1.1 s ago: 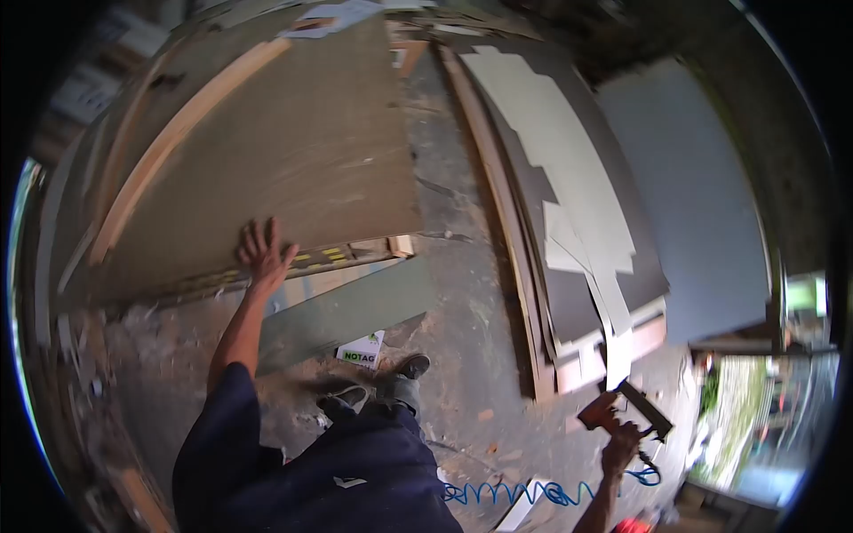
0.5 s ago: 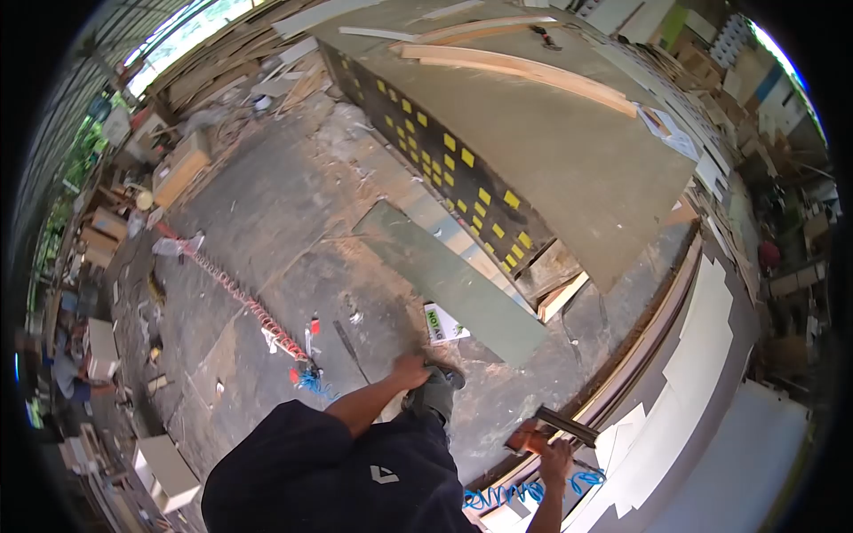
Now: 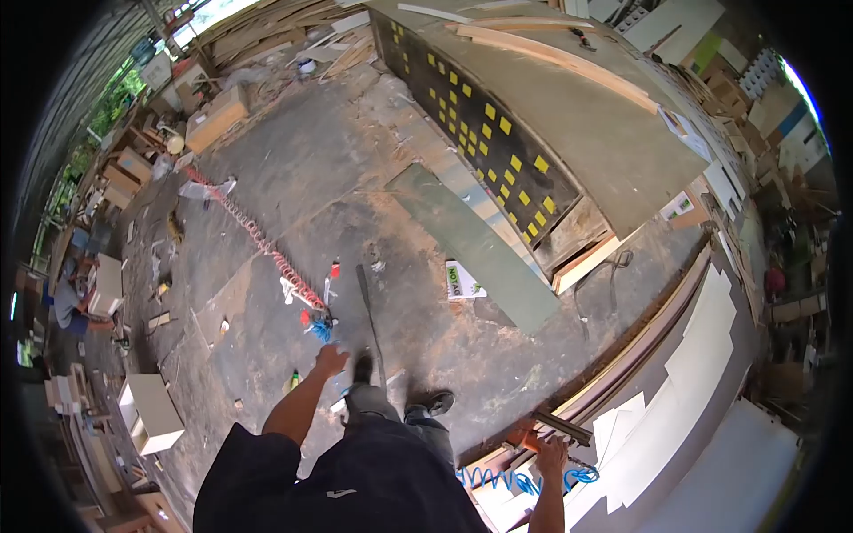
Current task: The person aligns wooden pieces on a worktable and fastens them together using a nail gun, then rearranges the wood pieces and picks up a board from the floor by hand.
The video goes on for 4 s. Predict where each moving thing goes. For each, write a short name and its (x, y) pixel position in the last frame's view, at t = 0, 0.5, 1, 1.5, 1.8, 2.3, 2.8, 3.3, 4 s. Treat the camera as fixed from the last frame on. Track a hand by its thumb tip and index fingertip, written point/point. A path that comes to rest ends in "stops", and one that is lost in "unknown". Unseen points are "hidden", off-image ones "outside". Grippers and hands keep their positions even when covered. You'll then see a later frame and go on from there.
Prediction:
orange pneumatic nail gun with blue coiled hose: (545, 434) (477, 416) (372, 461) (422, 467) (450, 448) (476, 403) (485, 389) stops
long grey-green board: (473, 247) (473, 247) (473, 247) (473, 247) (473, 247) (473, 247) (473, 247) (473, 247) (476, 228)
left hand: (350, 355)/(338, 346) (296, 419)/(292, 415) (250, 465)/(254, 469) (260, 398)/(260, 397) (327, 385)/(318, 376) (399, 358)/(394, 337) (408, 327)/(402, 311) (412, 321)/(400, 305) (418, 308)/(407, 294)
right hand: (539, 451)/(539, 442) (477, 436)/(475, 423) (363, 473)/(372, 465) (404, 471)/(422, 475) (426, 453)/(439, 457) (461, 405)/(470, 407) (489, 356)/(497, 358) (476, 281)/(480, 305) (500, 254)/(494, 251)

